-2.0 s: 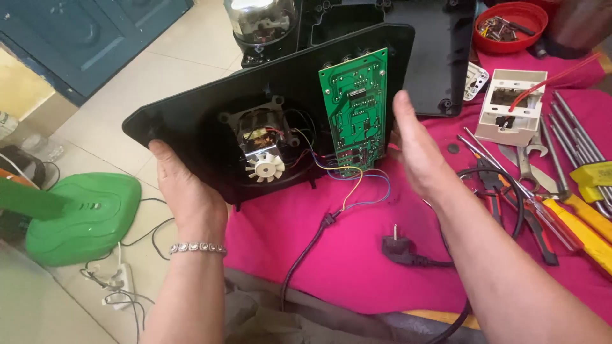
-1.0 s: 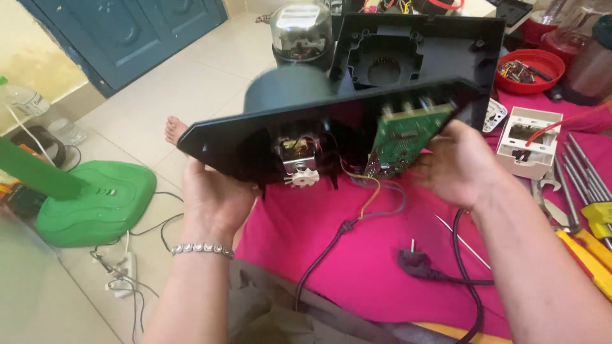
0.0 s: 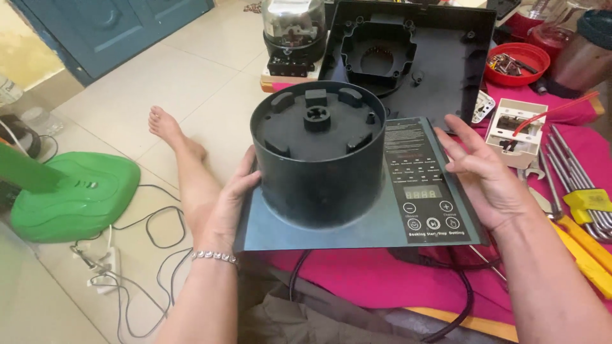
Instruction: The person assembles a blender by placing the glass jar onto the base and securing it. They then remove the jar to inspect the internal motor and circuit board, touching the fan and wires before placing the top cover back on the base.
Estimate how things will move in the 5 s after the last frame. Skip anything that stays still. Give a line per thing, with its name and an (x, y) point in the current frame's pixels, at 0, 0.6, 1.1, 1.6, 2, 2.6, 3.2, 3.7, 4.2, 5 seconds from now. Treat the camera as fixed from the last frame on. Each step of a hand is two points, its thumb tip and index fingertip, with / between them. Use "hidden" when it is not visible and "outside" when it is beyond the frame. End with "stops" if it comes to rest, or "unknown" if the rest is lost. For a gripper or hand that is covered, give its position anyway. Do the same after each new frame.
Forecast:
blender base top with control panel: (339, 177) (353, 176) (355, 174) (357, 173) (356, 176) (365, 181) stops
left hand: (257, 178)/(260, 147) (276, 166)/(277, 145) (283, 162)/(285, 138) (276, 159)/(277, 142) (282, 166)/(279, 149) (278, 111)/(274, 108) outside/(298, 2) outside outside outside
right hand: (454, 171)/(445, 119) (453, 153)/(443, 126) (439, 155)/(432, 127) (428, 165)/(431, 134) (420, 161)/(421, 142) (420, 86)/(420, 84) outside outside outside outside

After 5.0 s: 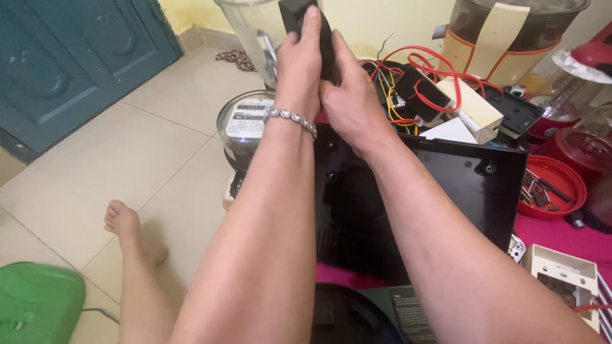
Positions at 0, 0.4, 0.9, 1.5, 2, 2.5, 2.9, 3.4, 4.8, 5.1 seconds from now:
blender base top with control panel: (363, 318) (363, 318) (363, 318) (363, 318) (347, 316) (352, 319) (351, 328) (351, 336) outside outside
glass blender jar with black handle: (273, 33) (298, 6) (393, 30) (445, 165) (347, 161) (321, 167) (306, 173) (323, 170) (332, 174) (406, 157)
left hand: (311, 13)/(321, 34) outside unknown
right hand: (322, 84)/(336, 33) (325, 73)/(356, 4) (436, 254)/(464, 196) unknown

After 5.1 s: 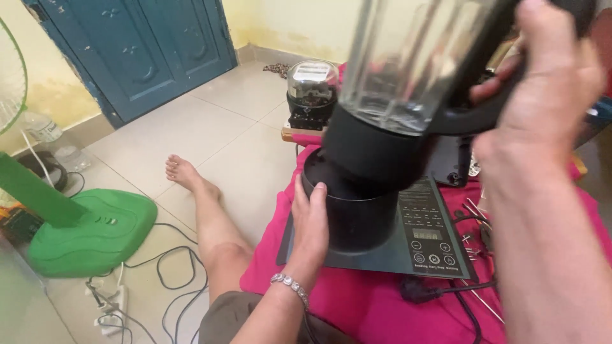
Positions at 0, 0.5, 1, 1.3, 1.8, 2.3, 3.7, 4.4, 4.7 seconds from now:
blender base top with control panel: (368, 223) (377, 216) (377, 212) (374, 213) (378, 214) (380, 214) (374, 225) (374, 225) (372, 232)
glass blender jar with black handle: (411, 72) (526, 109) (530, 139) (533, 142) (537, 142) (544, 140) (578, 122) (454, 86) (400, 84)
left hand: (319, 188)/(299, 177) (351, 170)/(343, 155) (358, 167)/(352, 157) (354, 166)/(351, 157) (360, 168)/(347, 161) (367, 170)/(351, 163) (448, 212)/(469, 210) (311, 166)/(314, 164) (301, 173)/(307, 163)
right hand: (547, 9)/(529, 32) outside outside outside outside outside outside outside/(594, 37) outside/(486, 17)

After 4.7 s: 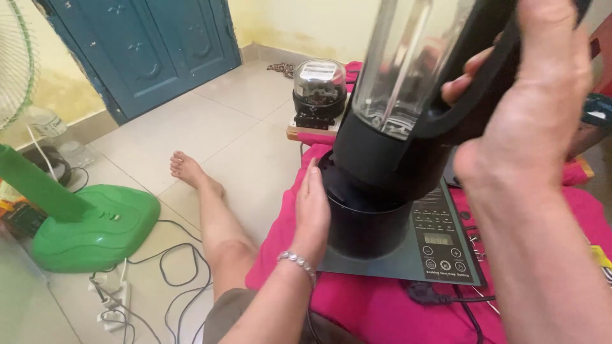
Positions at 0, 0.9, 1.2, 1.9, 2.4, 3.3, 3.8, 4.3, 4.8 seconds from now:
glass blender jar with black handle: (421, 81) (389, 93) (373, 97) (398, 103) (416, 108) (418, 99) (396, 104) (405, 101) (406, 104)
left hand: (311, 171)/(316, 161) (313, 173)/(325, 157) (314, 177)/(322, 159) (313, 163)/(328, 151) (313, 160)/(330, 153) (310, 194)/(311, 201) (310, 195)/(315, 205) (310, 197)/(314, 206) (310, 201)/(315, 211)
right hand: outside/(509, 15) (439, 50)/(431, 54) (403, 61)/(404, 58) (417, 99)/(395, 80) (560, 95)/(458, 141) (529, 45)/(448, 101) (487, 29)/(428, 79) (514, 39)/(436, 94) (517, 61)/(445, 89)

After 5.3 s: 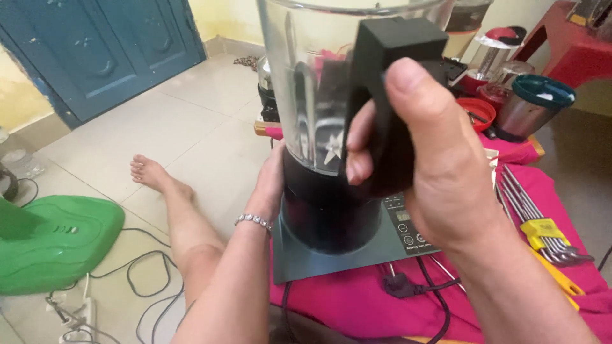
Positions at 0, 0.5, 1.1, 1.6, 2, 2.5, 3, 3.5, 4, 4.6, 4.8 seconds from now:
blender base top with control panel: (346, 231) (340, 235) (342, 229) (342, 233) (347, 232) (345, 241) (341, 244) (344, 247) (344, 246) stops
glass blender jar with black handle: (339, 100) (324, 98) (333, 93) (345, 94) (336, 95) (355, 103) (411, 80) (375, 95) (352, 99) (339, 96) (349, 96)
left hand: (278, 145)/(293, 149) (272, 147)/(291, 145) (268, 139)/(303, 134) (271, 148)/(295, 145) (278, 194)/(279, 200) (269, 216)/(275, 221) (268, 228)/(274, 231) (271, 230)/(278, 233) (270, 230)/(278, 232) (270, 227)/(279, 232) (273, 213)/(281, 229)
right hand: (411, 70)/(355, 140) (378, 44)/(326, 109) (393, 56)/(356, 125) (439, 39)/(397, 71) (442, 14)/(400, 71) (520, 32)/(473, 48) (572, 79)/(567, 88) (551, 45)/(511, 66) (579, 1)/(500, 69) outside/(464, 36) outside/(487, 37)

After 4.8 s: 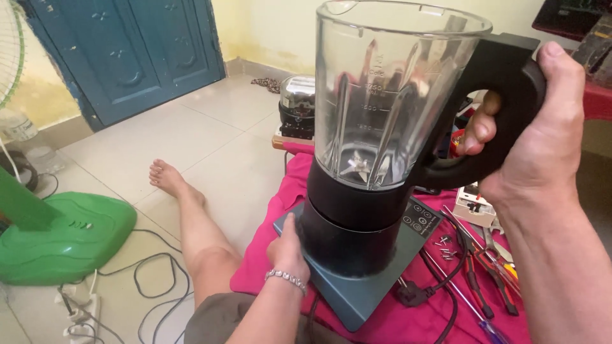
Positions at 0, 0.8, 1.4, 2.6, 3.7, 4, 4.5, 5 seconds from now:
blender base top with control panel: (356, 251) (351, 246) (351, 247) (359, 254) (358, 256) (358, 257) (360, 254) (362, 235)
glass blender jar with black handle: (384, 113) (391, 113) (400, 113) (371, 121) (380, 115) (375, 115) (382, 106) (445, 125)
left hand: (289, 217)/(294, 234) (288, 219)/(295, 229) (287, 220)/(295, 230) (293, 182)/(315, 172) (290, 180)/(315, 172) (284, 181)/(314, 174) (286, 176)/(318, 173) (295, 171)/(323, 167)
right hand: (564, 47)/(501, 75) (579, 68)/(499, 88) (545, 52)/(508, 88) (501, 28)/(484, 57) (494, 20)/(475, 23) (440, 41)/(442, 22) (447, 59)/(457, 42) (561, 159)/(550, 163)

